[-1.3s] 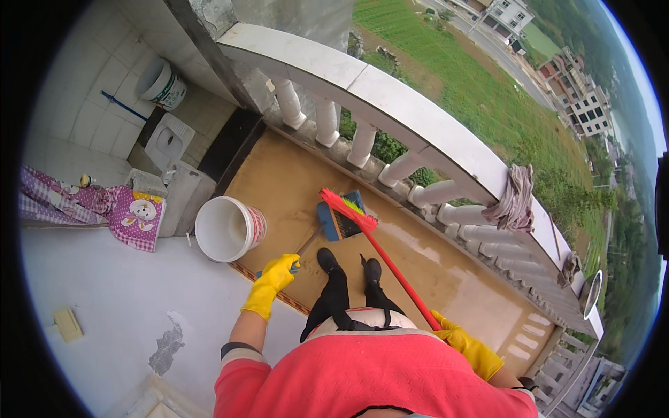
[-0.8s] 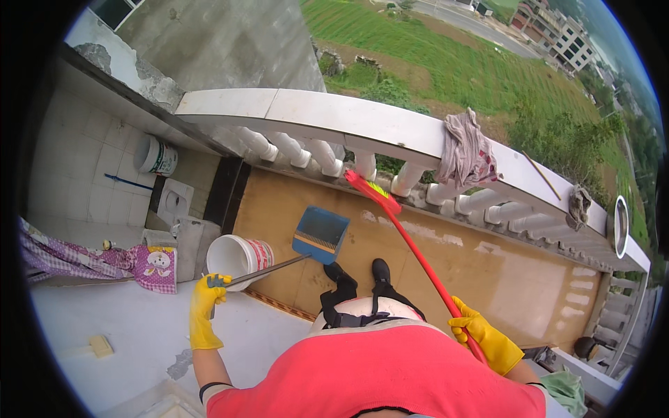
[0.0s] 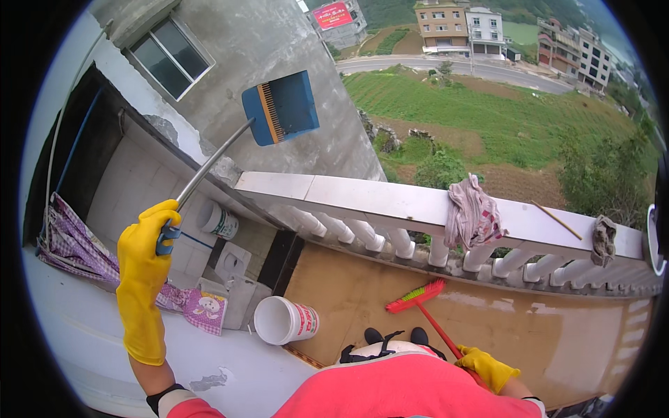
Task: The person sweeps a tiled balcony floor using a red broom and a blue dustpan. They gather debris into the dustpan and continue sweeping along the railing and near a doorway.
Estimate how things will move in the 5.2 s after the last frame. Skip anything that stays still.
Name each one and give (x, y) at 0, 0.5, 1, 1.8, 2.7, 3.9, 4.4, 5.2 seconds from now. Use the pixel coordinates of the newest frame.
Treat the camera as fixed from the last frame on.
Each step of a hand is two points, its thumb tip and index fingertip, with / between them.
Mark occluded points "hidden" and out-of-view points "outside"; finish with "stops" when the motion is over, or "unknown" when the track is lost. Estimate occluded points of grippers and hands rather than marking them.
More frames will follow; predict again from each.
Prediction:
red broom with red and green bristles: (429, 317) (430, 322) (426, 323) (388, 291) (260, 236) (189, 253) (199, 252) (203, 253)
blue long-handled dustpan: (264, 115) (342, 87) (290, 83) (236, 270) (300, 348) hidden hidden hidden
left hand: (167, 234)/(172, 216) (243, 177)/(250, 176) (212, 157)/(215, 141) (178, 398)/(177, 391) (298, 389)/(295, 386) (192, 262)/(195, 266) (186, 261)/(192, 268) (194, 252)/(198, 257)
right hand: (452, 366)/(457, 348) (448, 374)/(454, 355) (451, 366)/(455, 348) (403, 295)/(402, 282) (268, 210)/(273, 209) (214, 262)/(211, 262) (226, 216)/(232, 218) (230, 219)/(233, 218)

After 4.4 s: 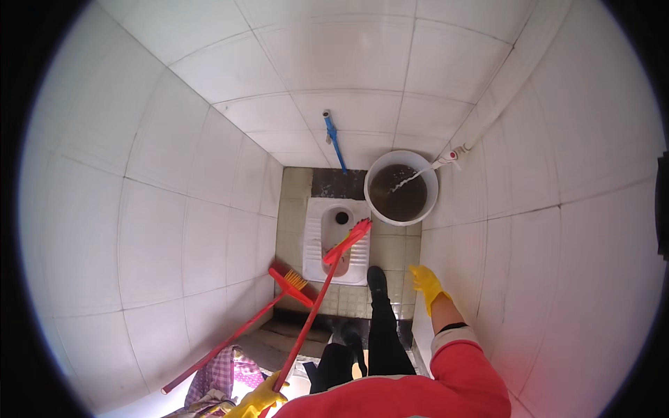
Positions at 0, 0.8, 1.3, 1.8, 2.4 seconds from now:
red broom with red and green bristles: (318, 303) (321, 277) (300, 274) (300, 281) (292, 273)
white bucket with green label: (400, 188) (406, 198) (394, 245) (378, 273) (359, 253)
left hand: (289, 398)/(285, 375) (309, 342)/(307, 342) (284, 329)/(285, 327) (279, 326)/(281, 326) (276, 316)/(278, 318)
right hand: (413, 267)/(412, 267) (408, 231)/(413, 230) (411, 270)/(417, 274) (400, 288)/(409, 289) (368, 257)/(380, 257)

